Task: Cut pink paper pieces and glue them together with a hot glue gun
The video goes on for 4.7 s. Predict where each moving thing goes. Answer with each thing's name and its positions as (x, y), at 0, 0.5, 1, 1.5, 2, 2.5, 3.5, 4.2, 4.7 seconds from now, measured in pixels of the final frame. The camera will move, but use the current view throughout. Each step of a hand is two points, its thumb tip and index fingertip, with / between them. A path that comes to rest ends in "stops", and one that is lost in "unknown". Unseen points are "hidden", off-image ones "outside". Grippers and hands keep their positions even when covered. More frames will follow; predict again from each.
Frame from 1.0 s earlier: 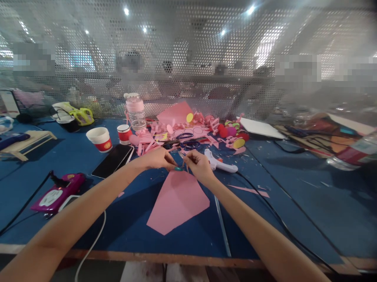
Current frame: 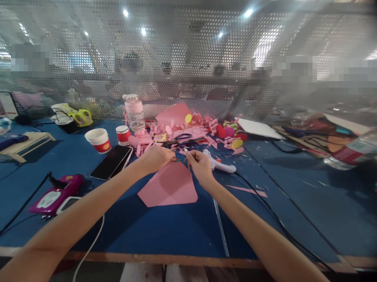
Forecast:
pink polygonal paper piece: (170, 186) (171, 186) (171, 186) (173, 193) (173, 198) (167, 200) (172, 204) (171, 206) (168, 207)
left hand: (174, 158)/(171, 160) (167, 147)/(168, 148) (172, 159)/(174, 158) (172, 164)/(172, 165) (171, 167)/(171, 167) (172, 171)/(168, 169) (170, 174)/(170, 173) (168, 174)/(168, 175) (170, 178)/(169, 176)
right hand: (186, 150)/(188, 160) (186, 150)/(187, 161) (183, 153)/(186, 162) (182, 155)/(187, 164) (181, 157)/(186, 164) (178, 158)/(181, 157) (175, 161)/(179, 168) (175, 160)/(182, 168) (173, 163)/(180, 169)

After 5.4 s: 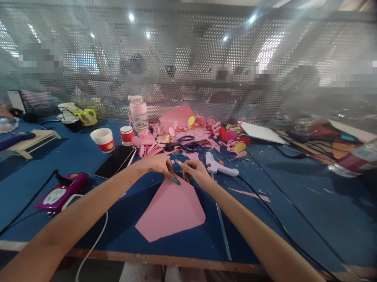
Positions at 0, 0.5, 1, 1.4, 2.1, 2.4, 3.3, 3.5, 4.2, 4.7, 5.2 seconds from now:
pink polygonal paper piece: (171, 208) (171, 207) (174, 207) (174, 208) (174, 206) (175, 205) (182, 201) (182, 198) (177, 198) (178, 193) (179, 208)
left hand: (174, 182)/(173, 177) (175, 182)/(172, 175) (179, 178)/(174, 174) (179, 178)/(174, 175) (177, 180)/(172, 174) (179, 179)/(173, 174) (175, 192)/(183, 180) (173, 195)/(181, 185) (176, 197)/(170, 180) (180, 195)/(169, 179) (181, 197)/(172, 178)
right hand: (179, 162)/(186, 173) (179, 164)/(185, 171) (180, 162)/(185, 170) (178, 163)/(184, 171) (179, 163)/(185, 170) (179, 161)/(184, 166) (181, 164)/(180, 162) (182, 165)/(177, 156) (180, 178)/(173, 161) (180, 180)/(177, 159) (169, 187)/(171, 163)

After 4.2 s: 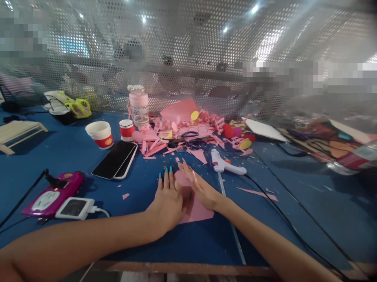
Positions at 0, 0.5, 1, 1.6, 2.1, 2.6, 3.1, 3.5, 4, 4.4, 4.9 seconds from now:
pink polygonal paper piece: (186, 200) (186, 194) (189, 211) (191, 214) (192, 217) (194, 219) (193, 219) (195, 219) (190, 219) (186, 220) (181, 220)
left hand: (183, 198)/(176, 180) (187, 196)/(175, 179) (189, 198)/(177, 177) (187, 200)/(177, 177) (190, 203)/(186, 176) (192, 209)/(188, 179) (192, 210)/(192, 182) (194, 211)/(185, 179) (195, 215)/(192, 181) (194, 212)/(195, 183) (192, 202)/(190, 173)
right hand: (191, 180)/(180, 160) (192, 183)/(185, 157) (178, 189)/(179, 162) (175, 195)/(183, 158) (171, 193)/(180, 160) (172, 195)/(181, 160) (172, 197)/(182, 159) (172, 195)/(191, 156) (170, 197)/(176, 174) (170, 202)/(179, 180) (172, 191)/(176, 168)

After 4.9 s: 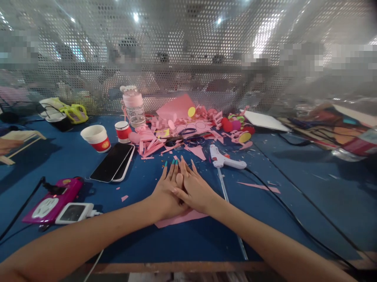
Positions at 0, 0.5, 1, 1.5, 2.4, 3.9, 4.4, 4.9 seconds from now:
pink polygonal paper piece: (181, 219) (180, 218) (185, 217) (183, 218) (186, 218) (183, 220) (188, 220) (189, 220)
right hand: (171, 190)/(174, 167) (171, 187)/(178, 157) (170, 189)/(178, 158) (169, 192)/(177, 157) (167, 196)/(179, 156) (164, 202)/(182, 158) stops

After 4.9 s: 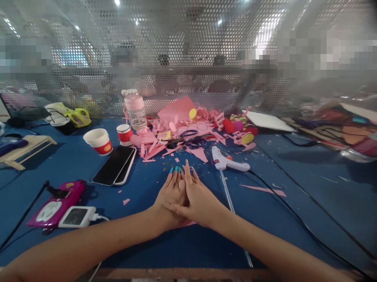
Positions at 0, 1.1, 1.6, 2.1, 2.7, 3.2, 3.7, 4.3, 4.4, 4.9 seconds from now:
pink polygonal paper piece: (191, 224) hidden hidden hidden hidden (154, 210) (193, 200) (195, 200) (194, 200) (196, 203)
white hot glue gun: (224, 161) (224, 161) (224, 161) (224, 161) (224, 161) (224, 161) (224, 161) (229, 152) (226, 158) (215, 189)
left hand: (193, 202)/(192, 177) (192, 212)/(193, 183) (193, 211)/(195, 182) (191, 209)/(192, 182) (191, 207)/(194, 184) (187, 206)/(192, 187) (194, 210)/(185, 188) stops
right hand: (166, 207)/(184, 160) (167, 211)/(183, 163) (166, 210)/(183, 164) (165, 212)/(183, 163) (167, 212)/(179, 171) (167, 223)/(180, 169) (222, 162)/(220, 141) (226, 158)/(227, 160) (223, 166)/(225, 170) (218, 190)/(223, 194)

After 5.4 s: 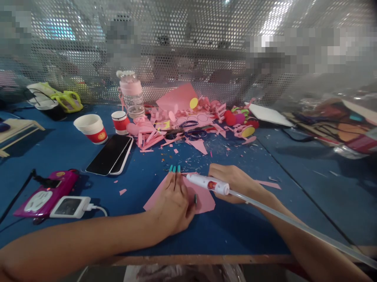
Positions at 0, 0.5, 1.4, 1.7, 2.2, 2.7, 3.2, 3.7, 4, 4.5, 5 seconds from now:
white hot glue gun: (210, 184) (214, 184) (211, 185) (222, 183) (222, 183) (215, 187) (210, 187) (212, 186) (207, 185) stops
left hand: (193, 201)/(183, 179) (193, 201)/(183, 178) (193, 202)/(182, 178) (194, 201)/(182, 178) (194, 202)/(182, 177) (193, 202)/(185, 178) (195, 203)/(186, 179) (195, 203)/(184, 186) stops
right hand: (212, 185)/(216, 187) (216, 184)/(223, 189) (214, 185)/(222, 187) (225, 182)/(231, 185) (225, 184)/(231, 186) (215, 186)/(220, 188) (210, 188)/(214, 188) (212, 186)/(216, 188) (209, 187)/(213, 187) (207, 186)/(211, 186) (210, 186)/(216, 186)

